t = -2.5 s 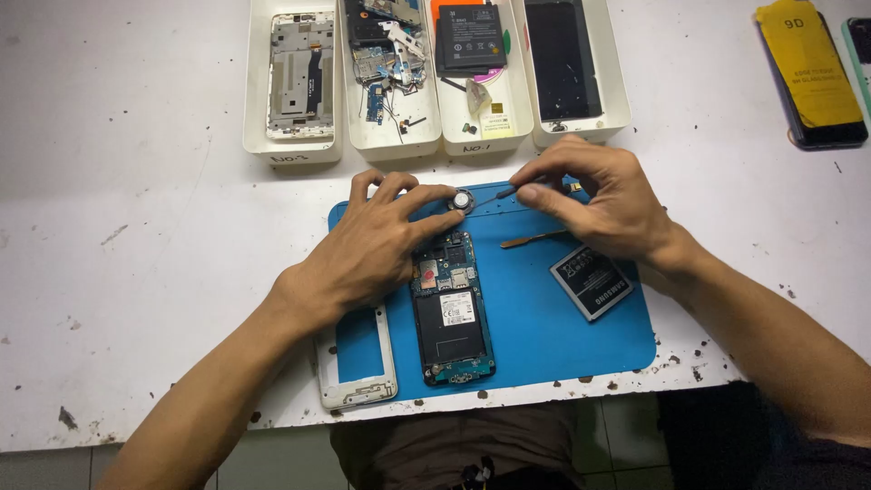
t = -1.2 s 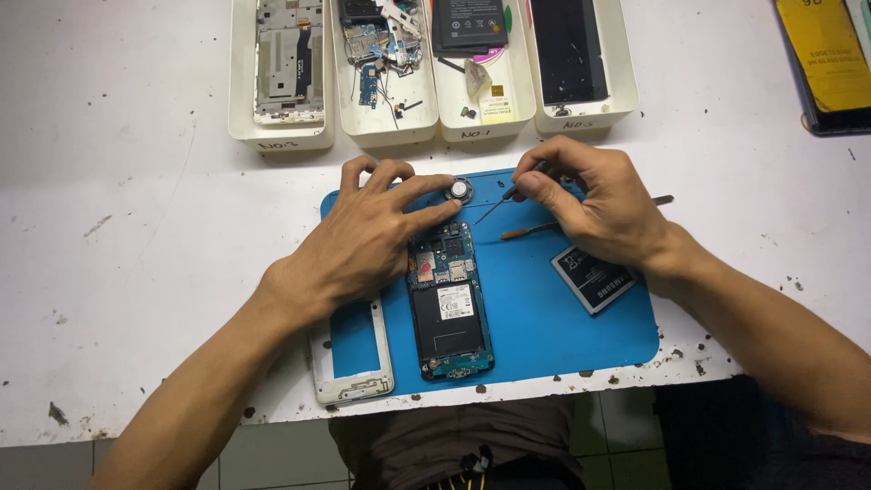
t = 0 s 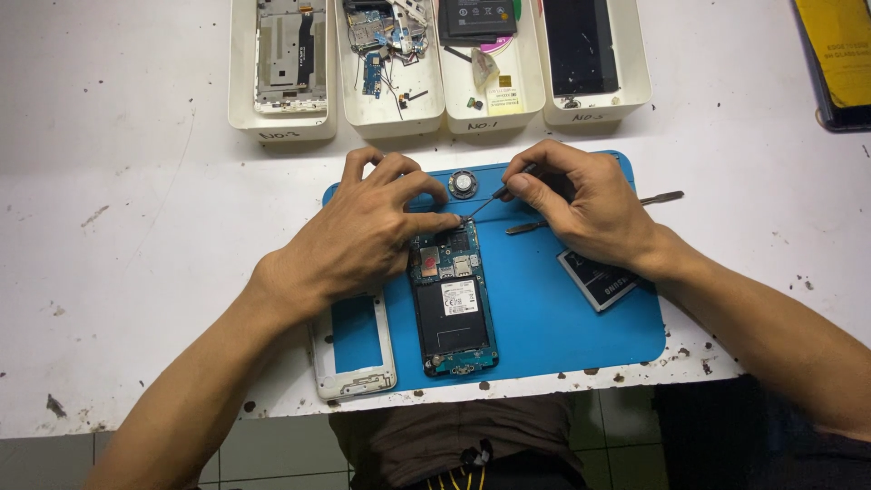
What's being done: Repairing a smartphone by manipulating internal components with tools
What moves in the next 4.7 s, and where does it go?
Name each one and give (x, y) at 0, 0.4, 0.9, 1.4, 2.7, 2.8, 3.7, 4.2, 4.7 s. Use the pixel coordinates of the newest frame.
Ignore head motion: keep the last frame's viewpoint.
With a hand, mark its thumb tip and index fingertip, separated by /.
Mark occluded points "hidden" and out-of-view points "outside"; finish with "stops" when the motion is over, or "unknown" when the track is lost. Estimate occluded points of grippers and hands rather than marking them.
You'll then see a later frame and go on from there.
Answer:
left hand: (414, 248)/(460, 217) (425, 243)/(463, 212) (467, 235)/(464, 215) (461, 229)/(458, 212) (459, 216)/(458, 199) (459, 215)/(458, 199) (454, 211)/(459, 196) (455, 209)/(460, 196) (456, 217)/(458, 198)
right hand: (512, 185)/(506, 177) (516, 180)/(510, 175) (534, 179)/(526, 170) (537, 182)/(529, 169) (538, 184)/(531, 167) (539, 183)/(532, 166) (541, 187)/(534, 166) (541, 188)/(535, 166) (536, 197)/(528, 180)

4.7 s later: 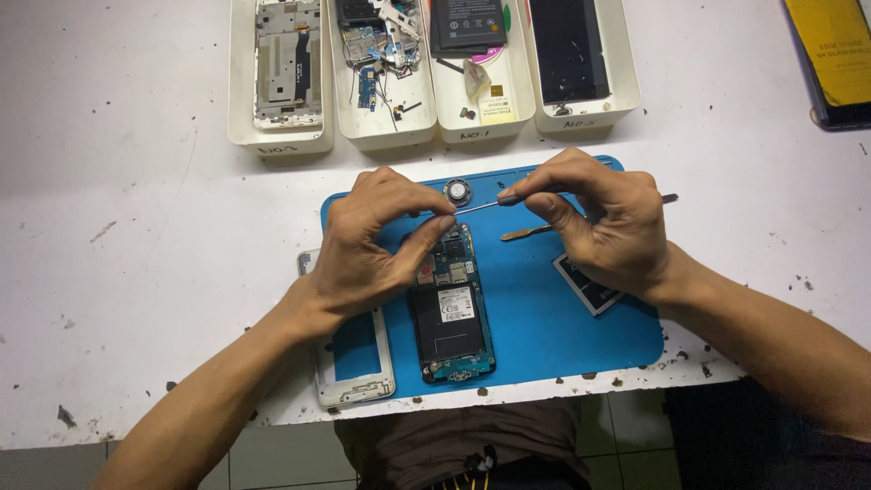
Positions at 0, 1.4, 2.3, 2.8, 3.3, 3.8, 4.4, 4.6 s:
small black-handled screwdriver: (509, 200) (479, 207) (476, 209) (473, 214) (466, 212) stops
left hand: (449, 225)/(450, 207) (426, 257)/(460, 228) (425, 256)/(458, 226) (429, 263)/(459, 226) (420, 250)/(460, 224) (408, 252)/(446, 213) (392, 208)/(431, 187) (389, 199)/(425, 180)
right hand: (527, 205)/(519, 188) (480, 210)/(478, 195) (479, 216)/(476, 201) (464, 229)/(458, 204) (473, 209)/(451, 182) (473, 212)/(452, 190) (471, 213)/(462, 197) (471, 214)/(457, 201)

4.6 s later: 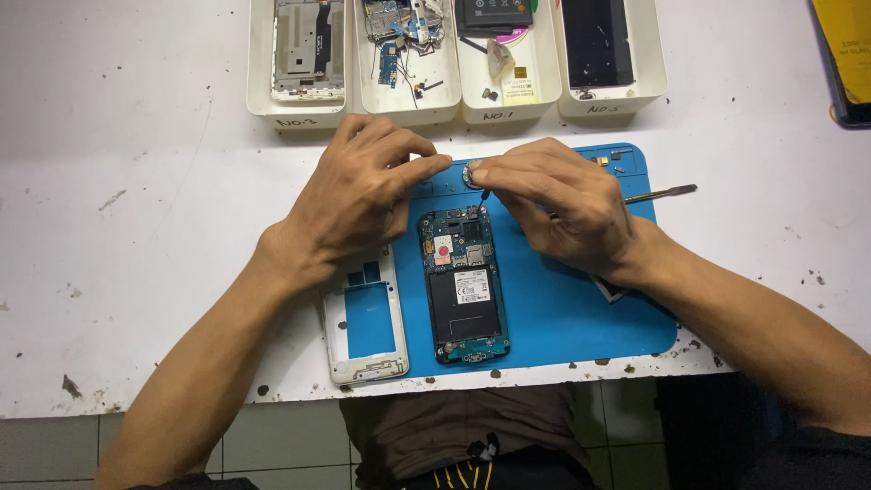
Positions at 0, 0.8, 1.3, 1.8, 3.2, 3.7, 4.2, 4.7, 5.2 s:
left hand: (408, 178)/(446, 159) (410, 176)/(443, 154) (423, 195)/(462, 179) (450, 273)/(454, 212) (455, 264)/(463, 221) stops

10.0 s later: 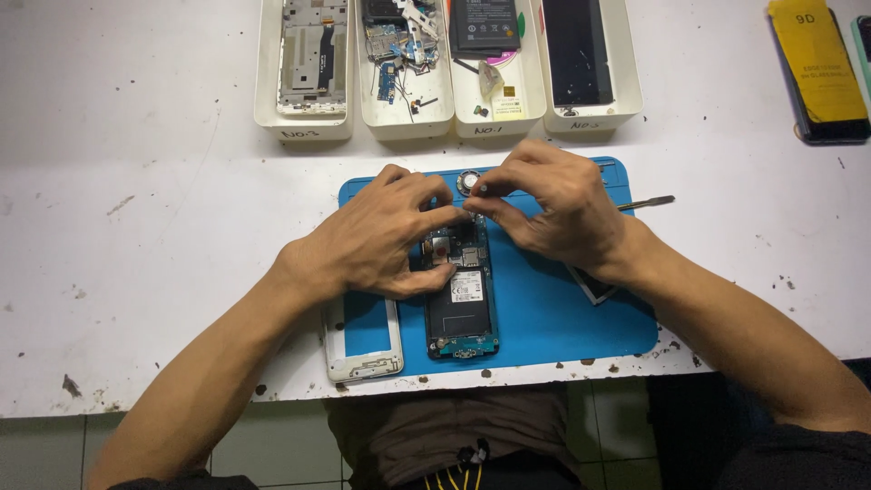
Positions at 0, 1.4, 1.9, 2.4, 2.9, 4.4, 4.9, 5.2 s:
small black-handled screwdriver: (478, 199) (519, 175) (518, 179) (522, 180) (517, 184) (520, 175) (514, 180) (503, 180)
left hand: (454, 270)/(460, 224) (423, 195)/(463, 193) (426, 198)/(469, 198) stops
right hand: (471, 201)/(473, 188) (523, 178)/(513, 172) (527, 180)/(516, 175) (525, 186)/(518, 180) (518, 192)/(510, 189) (525, 177)/(521, 175) (520, 179)/(515, 175) (506, 182)/(500, 180)

